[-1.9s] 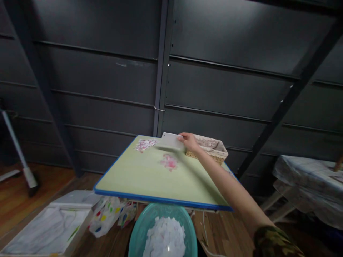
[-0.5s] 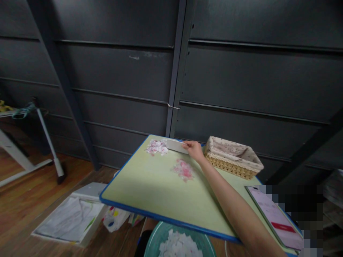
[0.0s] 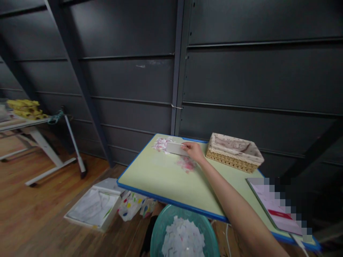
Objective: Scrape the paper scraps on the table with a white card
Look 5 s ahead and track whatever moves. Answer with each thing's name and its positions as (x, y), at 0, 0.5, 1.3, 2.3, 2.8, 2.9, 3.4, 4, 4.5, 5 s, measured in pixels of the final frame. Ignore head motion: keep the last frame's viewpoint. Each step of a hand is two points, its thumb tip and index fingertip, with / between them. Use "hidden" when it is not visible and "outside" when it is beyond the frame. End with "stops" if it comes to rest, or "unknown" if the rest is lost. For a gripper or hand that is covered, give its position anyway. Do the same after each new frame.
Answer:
white card: (176, 148) (177, 148) (173, 152) (176, 156) (175, 154) (176, 156) (177, 161) (171, 157) (176, 159) (179, 159)
teal plastic basket of paper scraps: (184, 237) (181, 246) (181, 246) (173, 246) (169, 246) (168, 245) (163, 243) stops
right hand: (183, 146)/(180, 146) (182, 147)/(179, 146) (180, 148)/(176, 146) (184, 149)/(180, 147) (182, 148)/(180, 146) (182, 149)/(179, 147) (181, 153)/(177, 151) (178, 152)/(175, 148) (182, 152)/(178, 150) (184, 152)/(181, 150)

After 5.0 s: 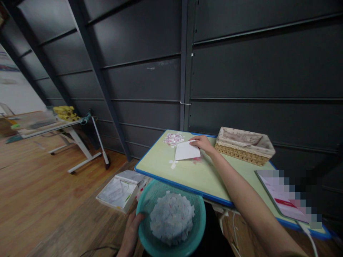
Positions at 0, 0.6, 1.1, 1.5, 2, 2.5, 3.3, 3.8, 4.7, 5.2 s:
white card: (187, 151) (189, 150) (194, 153) (190, 159) (181, 163) (184, 150) (186, 154) (187, 148) (181, 153) (179, 153)
white paper scrap: hidden hidden (183, 170) (178, 174) (171, 180) hidden hidden hidden hidden hidden
white paper scrap: (173, 166) (173, 166) (173, 166) (173, 166) (173, 166) (173, 166) (173, 166) (173, 166) (166, 164) (166, 166)
right hand: (191, 144)/(188, 143) (193, 144)/(190, 142) (196, 145)/(193, 144) (193, 152)/(190, 151) (185, 156)/(183, 155) (189, 146)/(188, 145) (190, 148)/(187, 147) (192, 143)/(190, 143) (184, 147)/(183, 147) (182, 148)/(180, 147)

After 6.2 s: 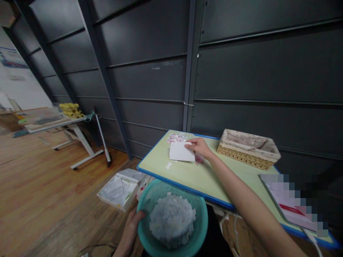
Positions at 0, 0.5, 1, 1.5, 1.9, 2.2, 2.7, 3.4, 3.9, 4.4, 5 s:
white card: (182, 151) (180, 153) (180, 155) (182, 156) (182, 157) (183, 156) (182, 154) (179, 157) (179, 157) (177, 159) (176, 160)
white paper scrap: (168, 166) (168, 166) (167, 167) (168, 169) (167, 169) (167, 169) (167, 169) (165, 170) (165, 171) (164, 172) (164, 174)
right hand: (185, 147)/(184, 146) (185, 149)/(182, 147) (184, 150)/(181, 148) (185, 150)/(183, 148) (185, 152)/(183, 151) (185, 150)/(183, 149) (186, 149)/(184, 148) (183, 152)/(182, 151) (183, 152)/(181, 151) (181, 153)/(179, 152) (178, 154)/(177, 154)

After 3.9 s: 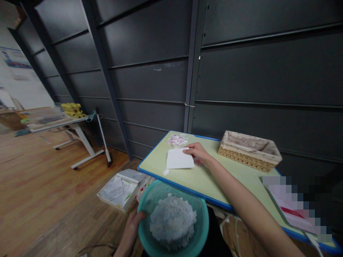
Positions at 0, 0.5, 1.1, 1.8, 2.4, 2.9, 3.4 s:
white card: (180, 158) (178, 160) (177, 161) (179, 160) (176, 164) (181, 150) (183, 158)
left hand: (145, 213)/(149, 212) (143, 212)/(147, 208) (143, 212)/(148, 207) (143, 211)/(151, 204) (140, 212)/(147, 199) stops
right hand: (184, 153)/(182, 152) (182, 154)/(180, 153) (179, 155)/(178, 155) (182, 154)/(180, 154) (179, 158)/(177, 157) (186, 146)/(186, 145) (190, 160)/(187, 159)

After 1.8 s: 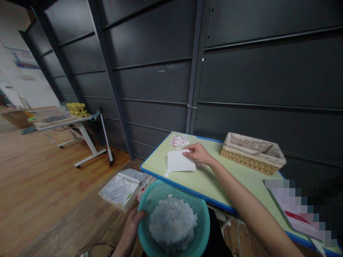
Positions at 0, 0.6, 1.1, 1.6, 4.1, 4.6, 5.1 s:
white card: (181, 161) (179, 164) (184, 151) (185, 159) (186, 157) (185, 159) (183, 166)
white paper scrap: hidden hidden (175, 165) (175, 165) (174, 165) (172, 169) (170, 179)
right hand: (185, 155)/(182, 154) (182, 158)/(180, 158) (189, 147)/(188, 146) (192, 161)/(189, 160) (191, 152)/(190, 152) (190, 154)/(189, 155) (188, 161)/(186, 160)

